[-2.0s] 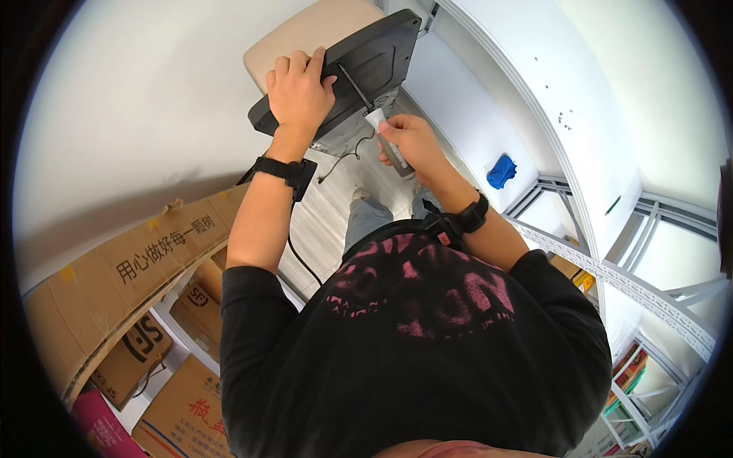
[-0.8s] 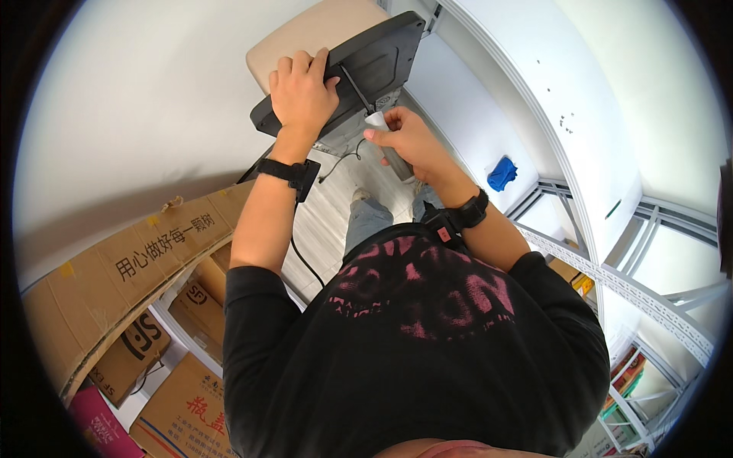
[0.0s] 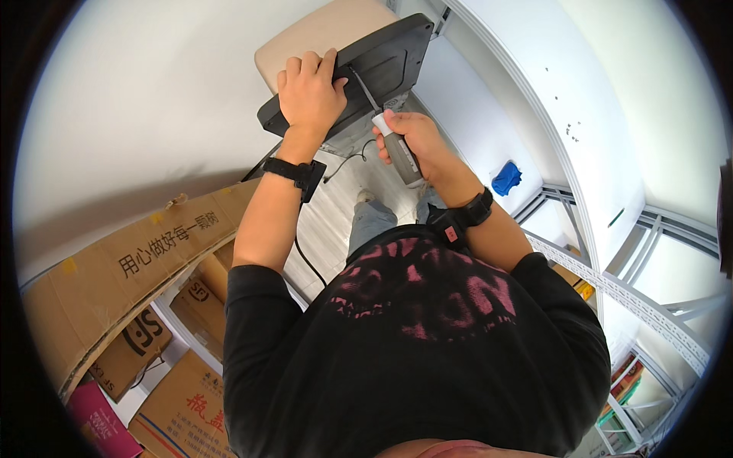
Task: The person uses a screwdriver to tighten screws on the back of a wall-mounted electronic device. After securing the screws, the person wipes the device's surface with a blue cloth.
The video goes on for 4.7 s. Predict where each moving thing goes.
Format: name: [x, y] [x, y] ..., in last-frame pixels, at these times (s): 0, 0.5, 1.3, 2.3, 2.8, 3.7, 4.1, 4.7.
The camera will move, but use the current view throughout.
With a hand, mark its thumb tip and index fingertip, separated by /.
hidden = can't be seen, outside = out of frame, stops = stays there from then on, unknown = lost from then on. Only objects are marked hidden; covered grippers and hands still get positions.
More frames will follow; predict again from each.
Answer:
gray and white screwdriver: [386, 128] [391, 121] [497, 152] [581, 211] [586, 206] [496, 139] [479, 131] [479, 92]
small metal screw: hidden hidden hidden hidden [568, 129] [421, 122] [411, 109] [420, 45]
left hand: [341, 80]/[336, 51] [341, 81]/[336, 53] [475, 107]/[466, 92] [566, 138]/[569, 133] [572, 133]/[572, 132] [414, 118]/[419, 120] [405, 104]/[410, 108] [413, 39]/[423, 43]
right hand: [382, 110]/[379, 131] [380, 126]/[390, 129] [500, 170]/[501, 153] [581, 227]/[588, 220] [587, 223]/[593, 217] [514, 154]/[514, 140] [495, 152]/[498, 139] [487, 120]/[497, 109]

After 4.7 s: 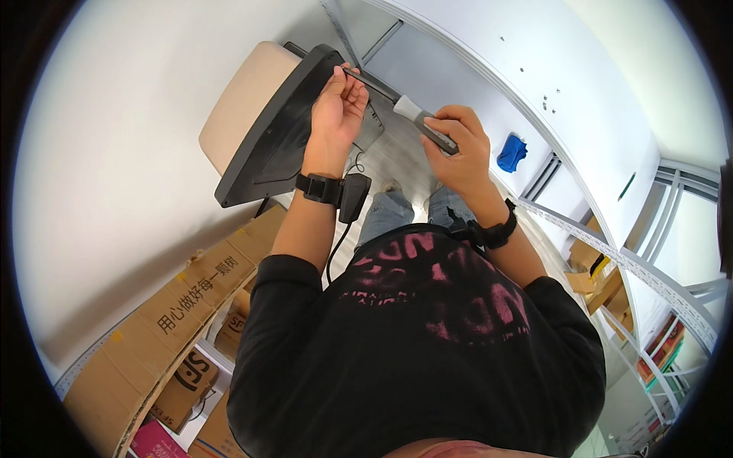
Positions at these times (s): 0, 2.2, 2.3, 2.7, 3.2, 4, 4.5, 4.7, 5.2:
gray and white screwdriver: [408, 109] [396, 81] [396, 80] [396, 86] [396, 87] [395, 91] [389, 99] stops
left hand: [335, 68]/[347, 66] [323, 60]/[317, 42] [324, 61]/[317, 42] [326, 62]/[319, 43] [328, 60]/[321, 43] stops
right hand: [427, 136]/[432, 123] [424, 101]/[448, 85] [424, 102]/[449, 85] [421, 110]/[448, 89] [420, 113]/[445, 95] [419, 112]/[436, 107] [417, 118]/[421, 127] [410, 122]/[425, 118] [400, 130]/[414, 108]

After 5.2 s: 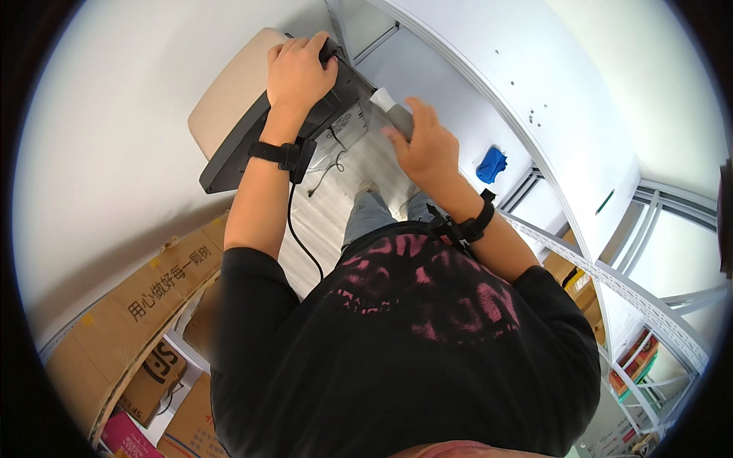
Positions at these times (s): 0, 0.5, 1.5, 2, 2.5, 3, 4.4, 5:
gray and white screwdriver: [384, 101] [381, 103] [525, 184] [534, 184] [530, 178] [515, 155] [292, 212] [295, 221]
small metal screw: hidden hidden hidden [516, 115] [520, 112] hidden [241, 205] [244, 212]
left hand: [330, 56]/[325, 38] [330, 57]/[326, 38] [520, 125]/[522, 117] [520, 120]/[521, 114] [517, 115]/[524, 107] [454, 103]/[458, 103] [233, 202]/[242, 200] [235, 209]/[242, 208]
right hand: [389, 128]/[405, 107] [384, 128]/[402, 108] [524, 204]/[535, 193] [534, 202]/[544, 190] [531, 197]/[540, 186] [519, 175]/[526, 161] [312, 224]/[307, 205] [315, 233]/[312, 214]

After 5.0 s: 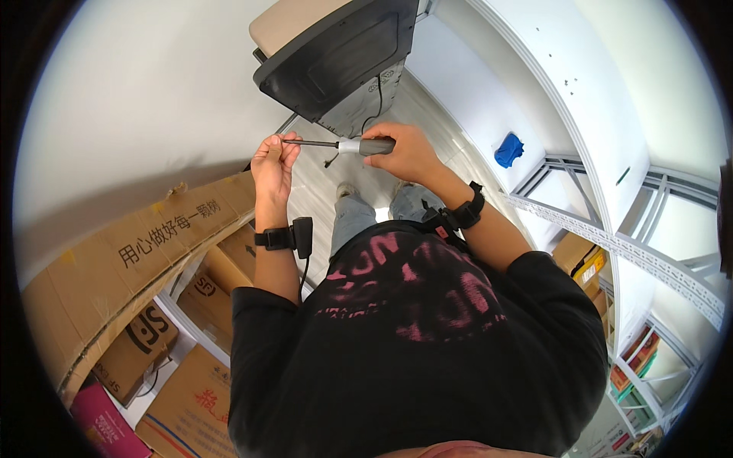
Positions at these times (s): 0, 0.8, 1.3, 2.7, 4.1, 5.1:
gray and white screwdriver: [348, 145] [322, 149] [318, 143] [334, 124] [325, 119] [323, 121]
small metal screw: [282, 141] [272, 142] [267, 135] [278, 83] hidden hidden
left hand: [273, 136]/[281, 137] [266, 137]/[274, 140] [260, 129]/[269, 133] [275, 86]/[283, 83] [276, 85]/[264, 68] [281, 89]/[262, 65]
right hand: [369, 160]/[368, 139] [344, 163]/[341, 142] [340, 158]/[338, 139] [349, 148]/[356, 129] [341, 143]/[355, 121] [330, 143]/[347, 126]

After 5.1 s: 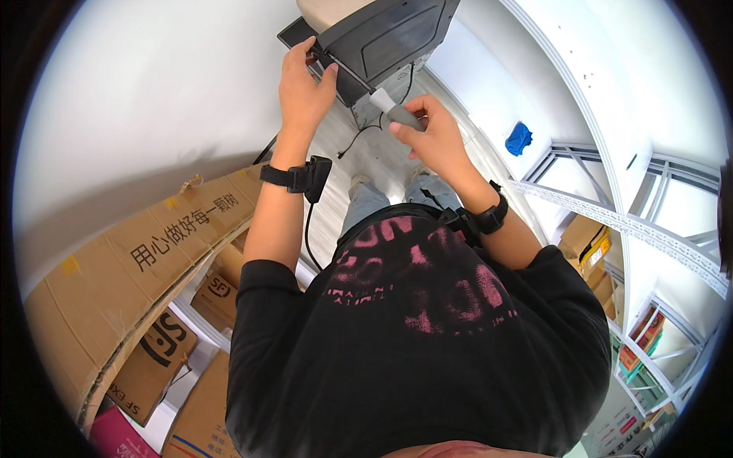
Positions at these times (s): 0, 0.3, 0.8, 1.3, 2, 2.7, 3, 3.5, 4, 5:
gray and white screwdriver: [383, 101] [383, 101] [376, 97] [374, 99] [378, 101] [372, 97] [375, 99] [377, 101] [390, 109] [548, 137]
left hand: [333, 66]/[313, 39] [334, 69]/[313, 47] [367, 98]/[381, 95] [375, 92]/[382, 88] [371, 94]/[378, 89] [373, 93]/[380, 87] [369, 94]/[374, 87] [372, 92]/[374, 95] [370, 85]/[377, 73] [537, 95]/[538, 92]
right hand: [393, 123]/[406, 107] [391, 120]/[409, 103] [391, 116]/[404, 107] [387, 125]/[399, 114] [396, 118]/[406, 106] [387, 122]/[397, 116] [387, 120]/[395, 113] [390, 124]/[392, 125] [414, 136]/[421, 118] [557, 159]/[557, 156]

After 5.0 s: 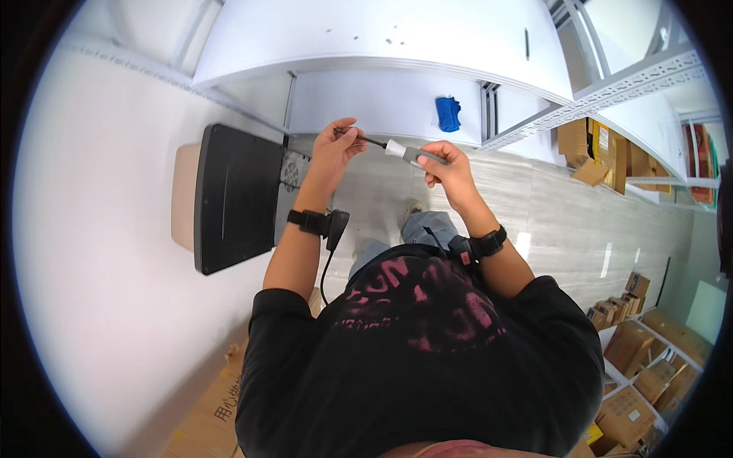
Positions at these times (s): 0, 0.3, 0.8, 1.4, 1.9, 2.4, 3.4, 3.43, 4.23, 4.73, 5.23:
gray and white screwdriver: [396, 149] [445, 121] [461, 117] [435, 85] [386, 129] [353, 169] [322, 193] [322, 193] [326, 192] [322, 164] [310, 135]
small metal screw: hidden [388, 40] [388, 42] [360, 102] [334, 167] [309, 209] [287, 224] [287, 225] [295, 224] [281, 187] [269, 147]
left hand: [351, 128]/[355, 121] [384, 89]/[383, 88] [385, 51]/[387, 44] [359, 61]/[362, 63] [326, 173]/[332, 168] [305, 214]/[309, 210] [283, 228]/[288, 226] [283, 228]/[288, 225] [292, 225]/[298, 225] [279, 189]/[285, 189] [268, 152]/[272, 152]
right hand: [419, 161]/[423, 153] [466, 129]/[470, 126] [483, 125]/[487, 123] [459, 89]/[460, 85] [408, 113]/[403, 110] [371, 151]/[370, 148] [339, 178]/[336, 172] [339, 178]/[336, 172] [343, 181]/[338, 172] [341, 158]/[339, 150] [330, 134]/[328, 126]

